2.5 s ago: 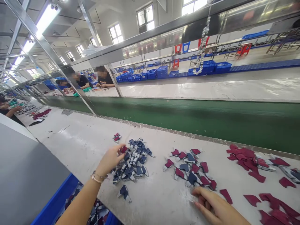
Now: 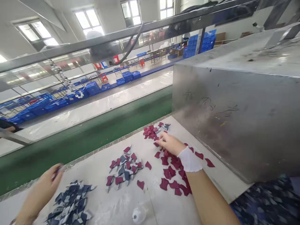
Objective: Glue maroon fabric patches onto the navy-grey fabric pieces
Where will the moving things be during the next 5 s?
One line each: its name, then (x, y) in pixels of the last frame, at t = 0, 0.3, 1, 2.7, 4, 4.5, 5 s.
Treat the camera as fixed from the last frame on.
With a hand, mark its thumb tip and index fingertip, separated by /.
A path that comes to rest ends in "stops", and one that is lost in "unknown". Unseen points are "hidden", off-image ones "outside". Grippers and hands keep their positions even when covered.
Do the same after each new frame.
translucent glue bottle: (139, 215) hidden hidden (155, 190) (130, 174) (128, 182) (127, 183)
navy-grey fabric piece: hidden hidden hidden (81, 224) (124, 185) (131, 192) (130, 191)
maroon and grey fabric piece: (160, 140) (170, 132) hidden hidden hidden hidden hidden
left hand: (76, 162)/(75, 160) (160, 142)/(161, 137) (175, 153)/(175, 150) outside (131, 194)/(127, 173) (138, 201)/(130, 185) (136, 200)/(129, 183)
right hand: (156, 142)/(158, 142) (167, 134)/(168, 132) (176, 138)/(178, 136) (157, 192)/(156, 176) (132, 185)/(132, 173) (126, 191)/(134, 184) (126, 192)/(131, 184)

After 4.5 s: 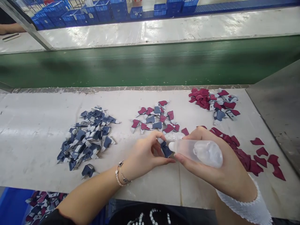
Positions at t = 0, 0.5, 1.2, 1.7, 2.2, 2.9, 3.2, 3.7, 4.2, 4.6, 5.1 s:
translucent glue bottle: (198, 152) (198, 152) (194, 154) (197, 160) (201, 162) (202, 162) (200, 164) (209, 158) (213, 157) (216, 155) (170, 171)
navy-grey fabric piece: (166, 149) (165, 147) (163, 146) (162, 144) (163, 144) (161, 143) (161, 143) (163, 145) (163, 146) (156, 144) (158, 136)
left hand: (174, 162)/(165, 142) (172, 160)/(165, 139) (170, 157)/(164, 139) (170, 156)/(163, 139) (166, 154)/(163, 138) (165, 151)/(161, 136) (165, 151)/(161, 136) (168, 153)/(163, 137) (168, 155)/(163, 138) (167, 154)/(156, 138) (165, 145)/(158, 133)
right hand: (175, 153)/(193, 153) (175, 154)/(188, 151) (173, 154)/(184, 153) (174, 159)/(186, 158) (175, 163)/(190, 162) (178, 159)/(190, 160) (177, 160)/(190, 160) (182, 155)/(193, 153) (186, 157)/(198, 152) (208, 163)/(218, 144) (185, 155)/(177, 142)

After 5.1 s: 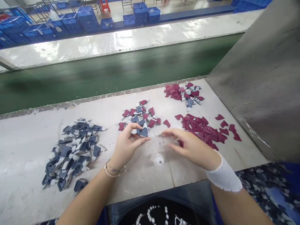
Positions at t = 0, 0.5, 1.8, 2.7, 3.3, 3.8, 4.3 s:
maroon fabric patch: (167, 123) (167, 121) (146, 134) (148, 137) (147, 137) (143, 137) (144, 136)
left hand: (150, 137)/(142, 129) (149, 136)/(143, 132) (149, 140)/(144, 135) (151, 143)/(146, 136) (150, 143)/(147, 135) (150, 142)/(151, 134) (154, 142)/(146, 138)
right hand: (167, 142)/(160, 133) (166, 123)/(165, 122) (146, 129)/(143, 131) (150, 131)/(148, 136) (149, 131)/(145, 133) unknown

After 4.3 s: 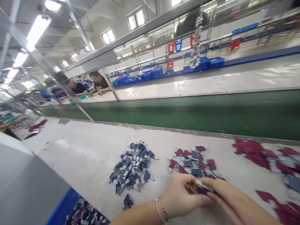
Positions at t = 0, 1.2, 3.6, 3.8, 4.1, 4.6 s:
navy-grey fabric piece: (203, 187) (202, 202) hidden (201, 208) (201, 208) hidden
maroon fabric patch: (202, 191) (205, 197) hidden (203, 208) (203, 208) hidden
navy-grey fabric piece: hidden hidden hidden (186, 180) (195, 190) (206, 197)
left hand: (220, 209)/(205, 196) (209, 193)/(213, 211) unknown
right hand: (209, 192)/(198, 183) (215, 200)/(215, 200) unknown

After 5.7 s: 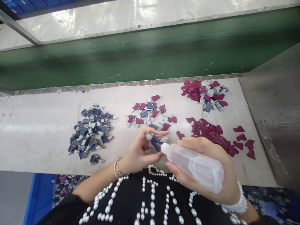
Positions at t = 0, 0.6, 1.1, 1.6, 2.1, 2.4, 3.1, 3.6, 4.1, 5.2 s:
translucent glue bottle: (193, 166) (188, 170) (185, 171) (189, 175) (192, 174) (192, 175) (192, 177) (199, 177) (198, 173) (177, 165)
navy-grey fabric piece: (156, 143) (156, 146) (156, 145) (157, 146) (157, 147) (157, 147) (158, 148) (157, 147) (157, 148) (147, 148)
left hand: (164, 154)/(159, 135) (165, 160)/(159, 139) (164, 159)/(158, 139) (164, 160)/(160, 140) (165, 162)/(161, 140) (164, 160)/(161, 140) (164, 161)/(161, 141) (164, 158)/(159, 140) (163, 159)/(159, 142) (152, 154)/(147, 142)
right hand: (168, 158)/(175, 149) (165, 163)/(173, 157) (163, 164)/(171, 160) (165, 167)/(175, 166) (168, 167)/(175, 160) (167, 169)/(176, 165) (168, 171)/(180, 171) (173, 170)/(189, 174) (174, 168)/(188, 169) (173, 172)/(168, 158)

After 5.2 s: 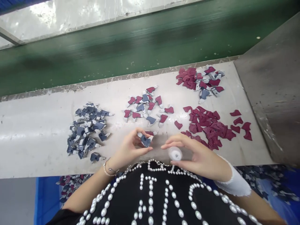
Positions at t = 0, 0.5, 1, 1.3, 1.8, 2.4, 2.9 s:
translucent glue bottle: (176, 154) (166, 154) stops
navy-grey fabric piece: (145, 141) (144, 129) (154, 128) (156, 127) (156, 129) (157, 132) (157, 134)
maroon fabric patch: (178, 124) (178, 124) (162, 132) (160, 132) (159, 130) (160, 136) (160, 138)
left hand: (151, 146)/(145, 135) (152, 135)/(143, 126) (158, 134)/(153, 127) (157, 133)/(153, 127) (161, 135)/(157, 130) (161, 142)/(157, 135) (161, 145)/(157, 137)
right hand: (173, 161)/(166, 148) (181, 128)/(178, 124) (167, 133)/(161, 134) (163, 132)/(167, 132) (162, 128)/(169, 129) (163, 129)/(161, 133) (164, 133)/(159, 133)

